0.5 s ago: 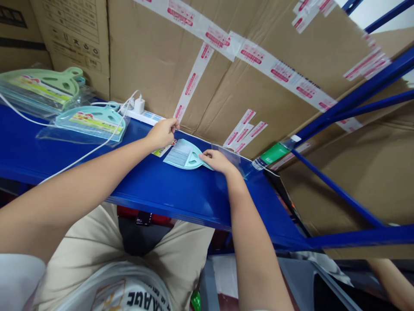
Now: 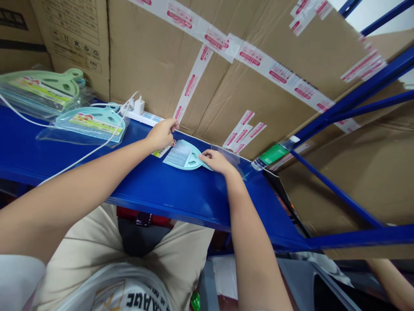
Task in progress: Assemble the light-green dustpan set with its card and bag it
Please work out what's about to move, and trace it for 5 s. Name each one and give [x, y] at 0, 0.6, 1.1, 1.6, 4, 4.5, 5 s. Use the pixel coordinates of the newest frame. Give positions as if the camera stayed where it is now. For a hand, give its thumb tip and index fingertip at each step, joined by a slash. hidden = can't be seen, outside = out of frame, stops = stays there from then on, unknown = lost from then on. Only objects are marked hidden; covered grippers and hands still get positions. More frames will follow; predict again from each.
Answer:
small light-green hand brush: [186, 157] [185, 157] [185, 157] [188, 157] hidden [210, 137] [205, 137]
left hand: [167, 136]/[177, 133] [167, 136]/[178, 133] [172, 142]/[173, 136] [171, 146]/[173, 143] [171, 144]/[170, 144] [170, 146]/[170, 143] [165, 143]/[169, 143]

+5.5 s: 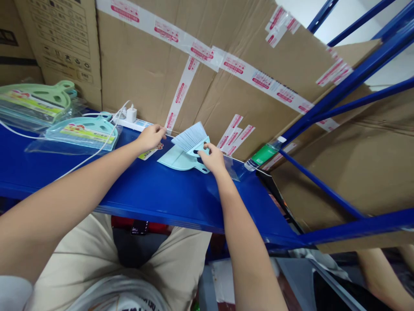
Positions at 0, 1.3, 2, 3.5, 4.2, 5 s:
small light-green hand brush: [193, 143] [187, 150] [186, 151] [182, 158] stops
left hand: [164, 131]/[167, 137] [176, 155]/[199, 132] [171, 158]/[186, 130] [161, 142]/[163, 138] [162, 144]/[164, 141] [161, 146]/[159, 143]
right hand: [198, 152]/[202, 152] [190, 154]/[189, 150] [194, 161]/[188, 148] [195, 162]/[195, 160] [191, 165]/[196, 171] [197, 165]/[196, 166]

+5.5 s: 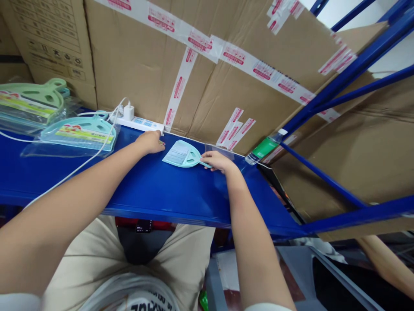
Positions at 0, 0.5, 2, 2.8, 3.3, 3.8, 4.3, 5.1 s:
yellow-green label card: [154, 148] [162, 143] [187, 143] [191, 139] [192, 142] [188, 142] [187, 144] [184, 141]
left hand: [162, 147]/[160, 139] [162, 149]/[165, 137] [175, 147]/[176, 143] [164, 126]/[161, 129] [190, 154]/[192, 138] [179, 148]/[179, 145] [177, 148]/[178, 146] [161, 133]/[161, 134]
right hand: [198, 161]/[198, 162] [198, 162]/[197, 162] [191, 143]/[194, 147] [200, 141]/[203, 144] [189, 147]/[194, 150] [188, 148]/[192, 139] [186, 150]/[186, 144] [195, 145]/[196, 140]

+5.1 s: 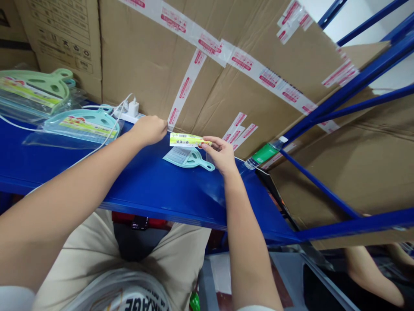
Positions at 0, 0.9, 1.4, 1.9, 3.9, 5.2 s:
small light-green hand brush: [186, 158] [186, 158] [184, 155] [189, 149] [215, 126] [185, 132]
yellow-green label card: [188, 141] [164, 143] [149, 149] stops
left hand: [165, 131]/[164, 132] [165, 139]/[167, 134] [170, 137]/[172, 133] [166, 131]/[165, 134] [190, 126]/[190, 137] [182, 110]/[182, 111]
right hand: [198, 145]/[199, 141] [199, 146]/[202, 142] [190, 159]/[189, 158] [192, 157]/[196, 157] [202, 140]/[206, 141] unknown

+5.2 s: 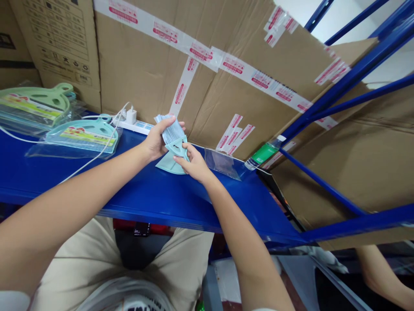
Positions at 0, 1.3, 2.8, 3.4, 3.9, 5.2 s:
small light-green hand brush: [174, 138] [171, 140] [183, 142] [186, 147] [181, 150] [204, 127]
left hand: [176, 116]/[177, 117] [156, 103]/[159, 106] [161, 138]/[172, 123] [157, 133]/[158, 133] [156, 135]/[155, 137] [159, 138]/[160, 139]

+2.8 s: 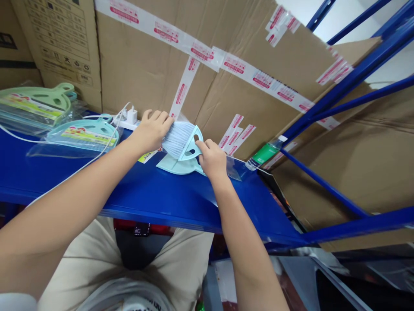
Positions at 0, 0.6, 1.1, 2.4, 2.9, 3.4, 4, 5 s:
small light-green hand brush: [184, 142] [186, 147] [181, 150] [205, 127] [221, 133] [210, 125] [179, 159] [180, 163]
left hand: [162, 138]/[173, 123] [157, 133]/[159, 133] [157, 135]/[155, 137] [160, 138]/[161, 139] [160, 142]/[163, 144] [159, 138]/[161, 140] [153, 133]/[153, 133] [154, 135]/[155, 136]
right hand: [202, 152]/[193, 146] [197, 160]/[192, 152] [194, 162]/[188, 156] [205, 148]/[205, 142] [212, 145]/[221, 142] [208, 141]/[206, 144] [186, 165]/[185, 168] [185, 168]/[198, 175]

